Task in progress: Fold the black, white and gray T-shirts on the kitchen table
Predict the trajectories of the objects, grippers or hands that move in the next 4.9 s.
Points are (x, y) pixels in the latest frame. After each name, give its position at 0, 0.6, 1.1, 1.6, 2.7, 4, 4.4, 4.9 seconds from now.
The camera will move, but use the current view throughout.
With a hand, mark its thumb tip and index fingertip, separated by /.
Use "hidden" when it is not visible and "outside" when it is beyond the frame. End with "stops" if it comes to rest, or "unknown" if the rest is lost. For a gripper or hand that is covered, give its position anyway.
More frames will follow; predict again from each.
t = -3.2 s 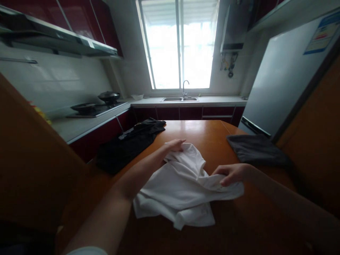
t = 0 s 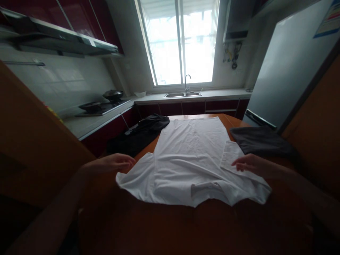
white T-shirt: (191, 161) (191, 159) (190, 172) (191, 170) (186, 181) (192, 173) stops
left hand: (133, 165)/(137, 164) (179, 201)/(189, 184) (165, 230)/(183, 210) (175, 184)/(181, 176) (138, 182)/(143, 171) (147, 120)/(148, 125) (168, 130)/(167, 128) (169, 129)/(167, 126)
right hand: (238, 168)/(234, 171) (225, 178)/(220, 167) (235, 185)/(233, 179) (318, 191)/(319, 195) (235, 194)/(229, 179) (219, 150)/(218, 147) (214, 131)/(214, 128) (213, 128)/(217, 126)

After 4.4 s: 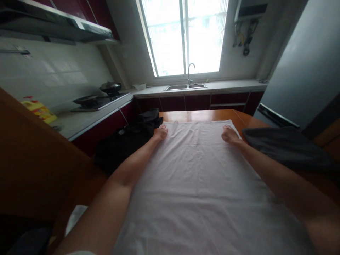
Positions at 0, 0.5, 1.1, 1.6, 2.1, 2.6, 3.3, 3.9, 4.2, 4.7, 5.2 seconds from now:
white T-shirt: (198, 184) (196, 181) (199, 179) (202, 183) (200, 189) (201, 191) (201, 191) (201, 191) (201, 191) (201, 191) (201, 197)
left hand: (167, 129)/(167, 126) (169, 128)/(166, 124) (178, 127)/(177, 122) outside/(206, 229) outside/(205, 243) (186, 243)/(193, 209) (174, 187)/(171, 171) (173, 187)/(169, 171) (173, 189)/(169, 172) (118, 178)/(120, 176) (108, 202)/(100, 203)
right hand: (223, 132)/(222, 127) (221, 127)/(225, 124) (217, 124)/(218, 119) (219, 240)/(206, 210) outside/(209, 228) outside/(209, 216) (204, 188)/(206, 172) (204, 187)/(205, 173) (206, 185)/(206, 173) (208, 182)/(207, 172) (208, 182)/(207, 172)

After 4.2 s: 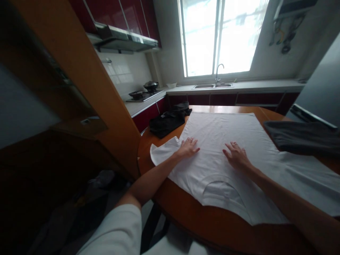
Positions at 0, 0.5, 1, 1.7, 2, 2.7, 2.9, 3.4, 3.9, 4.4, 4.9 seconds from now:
left hand: (199, 149)/(197, 141) (165, 138)/(166, 138) (160, 149)/(156, 148) (157, 139)/(156, 138) (166, 140)/(162, 141) (169, 134)/(170, 128) (184, 142)/(183, 134) (190, 143)/(187, 136) (193, 146)/(194, 139) (159, 138)/(158, 135) (148, 151)/(145, 152)

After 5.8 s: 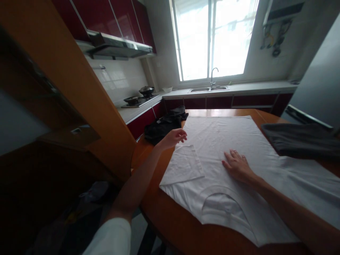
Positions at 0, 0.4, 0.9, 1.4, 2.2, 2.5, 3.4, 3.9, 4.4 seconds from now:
left hand: (188, 138)/(186, 139) (185, 146)/(186, 145) (183, 145)/(184, 145) (183, 147)/(184, 145) (188, 147)/(189, 146) (189, 144)/(189, 145) (183, 140)/(185, 138) (194, 150)/(196, 142) (196, 154)/(198, 146)
right hand: (224, 161)/(225, 153) (218, 164)/(214, 161) (203, 179)/(201, 178) (206, 170)/(199, 172) (202, 177)/(202, 180) (202, 174)/(201, 177) (200, 183)/(192, 170) stops

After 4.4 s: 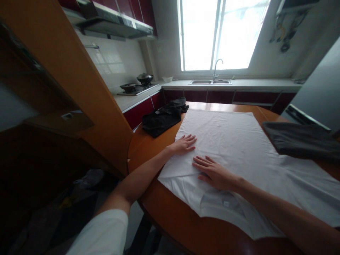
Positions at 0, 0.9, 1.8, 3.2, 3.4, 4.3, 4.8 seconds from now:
left hand: (195, 148)/(198, 140) (188, 140)/(189, 134) (196, 151)/(200, 143) (184, 132)/(187, 131) (190, 138)/(192, 134) (198, 148)/(199, 142) (197, 149)/(198, 142)
right hand: (199, 178)/(191, 165) (199, 176)/(191, 163) (199, 177)/(192, 165) (163, 206)/(155, 181) (177, 204)/(168, 180) (199, 189)/(195, 178) (205, 169)/(203, 166)

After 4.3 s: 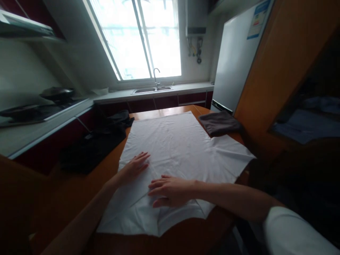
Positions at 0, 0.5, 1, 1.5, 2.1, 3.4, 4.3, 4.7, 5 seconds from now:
left hand: (149, 164)/(151, 155) (149, 164)/(151, 156) (148, 162)/(152, 153) (150, 165)/(154, 155) (150, 165)/(154, 155) (193, 172)/(192, 173) (189, 173)/(191, 174) (190, 173)/(189, 175) (181, 154)/(184, 155)
right hand: (153, 211)/(148, 201) (154, 185)/(153, 182) (190, 144)/(187, 143) (251, 146)/(248, 147) (239, 135)/(240, 137) (202, 137)/(204, 140) (197, 142)/(197, 142) (196, 140)/(196, 140) (204, 127)/(201, 127)

